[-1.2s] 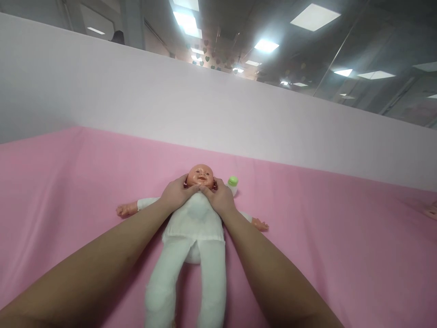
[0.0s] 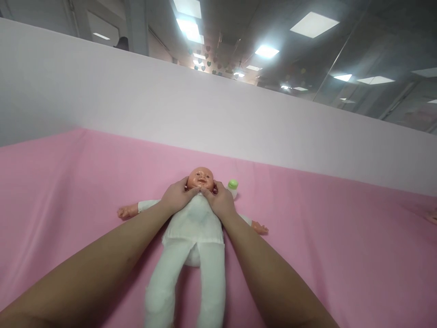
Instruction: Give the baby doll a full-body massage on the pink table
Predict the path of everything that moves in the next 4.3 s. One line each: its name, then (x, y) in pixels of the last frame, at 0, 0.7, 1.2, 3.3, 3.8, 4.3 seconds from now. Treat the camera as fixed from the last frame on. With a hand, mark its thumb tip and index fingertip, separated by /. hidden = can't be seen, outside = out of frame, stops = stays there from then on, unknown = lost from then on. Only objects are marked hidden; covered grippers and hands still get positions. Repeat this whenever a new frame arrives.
right hand: (202, 189)/(210, 184) (210, 184)/(211, 181) (204, 189)/(210, 184) (216, 183)/(213, 185) stops

